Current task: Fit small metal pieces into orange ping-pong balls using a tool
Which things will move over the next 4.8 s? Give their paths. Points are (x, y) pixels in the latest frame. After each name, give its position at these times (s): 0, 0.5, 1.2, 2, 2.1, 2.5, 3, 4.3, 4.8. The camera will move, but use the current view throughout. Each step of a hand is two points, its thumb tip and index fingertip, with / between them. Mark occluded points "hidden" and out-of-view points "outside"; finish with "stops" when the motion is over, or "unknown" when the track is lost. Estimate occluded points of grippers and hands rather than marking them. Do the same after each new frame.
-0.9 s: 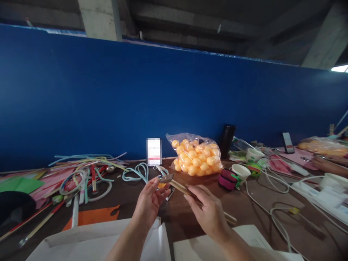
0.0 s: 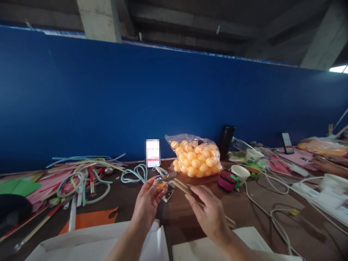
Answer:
wooden-handled hammer: (185, 189) (183, 191) (188, 187) (183, 190) (186, 189) (186, 187) hidden (191, 174) (213, 188)
orange ping-pong ball studded with tacks: (160, 183) (160, 183) (160, 181) (160, 182) (161, 182) (158, 184) (155, 185) outside hidden
right hand: (191, 196)/(187, 187) (190, 197)/(186, 189) (193, 194)/(190, 185) (191, 197)/(187, 188) (191, 197)/(188, 188) (192, 203)/(192, 193) unknown

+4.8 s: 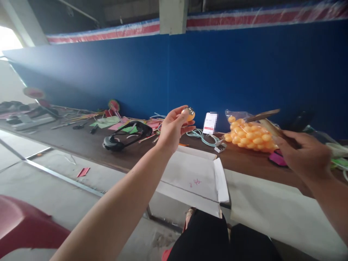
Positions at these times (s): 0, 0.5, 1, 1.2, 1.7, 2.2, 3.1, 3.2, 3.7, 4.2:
wooden-handled hammer: (275, 131) (275, 134) (266, 137) (257, 134) (244, 135) (245, 138) (245, 139) (246, 139) (243, 139) (240, 140)
orange ping-pong ball studded with tacks: (189, 114) (185, 117) (216, 128) (227, 132) (225, 130) (226, 133) (227, 131) (226, 130) (219, 132) (222, 134)
left hand: (188, 110)/(188, 107) (185, 113)/(186, 110) (217, 124)/(214, 122) (226, 128)/(224, 127) (224, 130)/(224, 128) (224, 131)/(224, 129) (225, 130)/(224, 127) (225, 129)/(224, 126) (218, 132)/(217, 129) (221, 134)/(220, 129)
right hand: (274, 136)/(280, 129) (275, 141)/(282, 132) (271, 141)/(272, 137) (260, 139)/(261, 136) (247, 141)/(247, 135) (249, 144)/(249, 138) (248, 144)/(248, 138) (249, 144)/(249, 138) (248, 144)/(247, 139) (246, 144)/(243, 139)

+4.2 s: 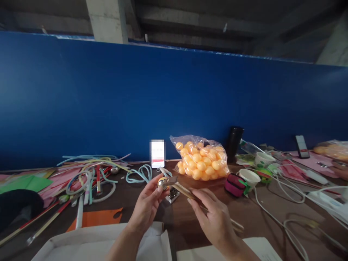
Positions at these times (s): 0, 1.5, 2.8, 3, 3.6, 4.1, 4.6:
left hand: (161, 186)/(161, 175) (161, 186)/(162, 173) (160, 185)/(161, 173) (158, 184)/(161, 173) (160, 184)/(163, 175) (160, 183)/(164, 179) (160, 182)/(162, 185)

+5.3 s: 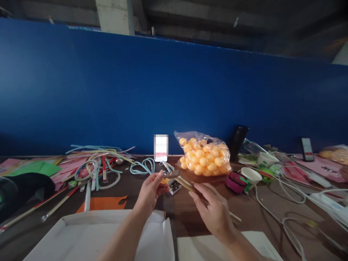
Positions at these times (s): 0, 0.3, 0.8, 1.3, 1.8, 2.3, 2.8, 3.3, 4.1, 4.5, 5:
wooden-handled hammer: (189, 186) (191, 186) (188, 187) (190, 186) (191, 184) (191, 184) (191, 184) (191, 184) (191, 184) (191, 184) (196, 210)
orange ping-pong ball studded with tacks: (164, 178) (164, 177) (165, 178) (164, 177) (166, 177) (166, 176) (166, 175) (166, 176) (166, 177) (166, 176) (155, 173)
left hand: (164, 171)/(164, 177) (164, 171)/(164, 177) (164, 171)/(164, 176) (163, 171)/(163, 176) (164, 172)/(166, 170) (164, 173)/(167, 166) (164, 174)/(167, 168) (165, 174)/(167, 167) (168, 175)/(168, 167) (169, 177)/(167, 168) (156, 170)/(154, 166)
right hand: (195, 193)/(192, 184) (196, 193)/(193, 183) (194, 194)/(191, 185) (196, 193)/(193, 184) (196, 192)/(194, 183) (197, 191)/(194, 182) (196, 192)/(194, 183) (196, 192)/(193, 183) (197, 192)/(194, 183) (196, 191)/(194, 183) (203, 210)/(200, 211)

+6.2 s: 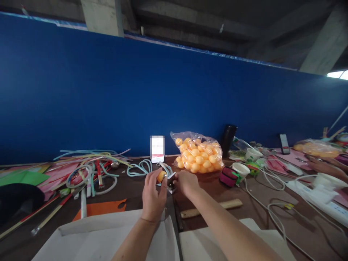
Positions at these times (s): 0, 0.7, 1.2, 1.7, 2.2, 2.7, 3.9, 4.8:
orange ping-pong ball studded with tacks: (162, 176) (161, 176) (168, 179) (174, 180) (172, 180) (174, 180) (177, 182) (178, 182)
left hand: (165, 179)/(163, 170) (164, 180)/(163, 169) (171, 184)/(170, 173) (172, 178)/(175, 172) (168, 176)/(172, 173) (170, 178)/(174, 175) (175, 179)/(176, 178) (176, 179)/(179, 181)
right hand: (176, 181)/(174, 182) (179, 172)/(178, 175) (182, 178)/(184, 180) (188, 178)/(187, 178) (188, 178)/(187, 180) (187, 180)/(186, 182) (184, 185)/(182, 184) (184, 184)/(184, 185)

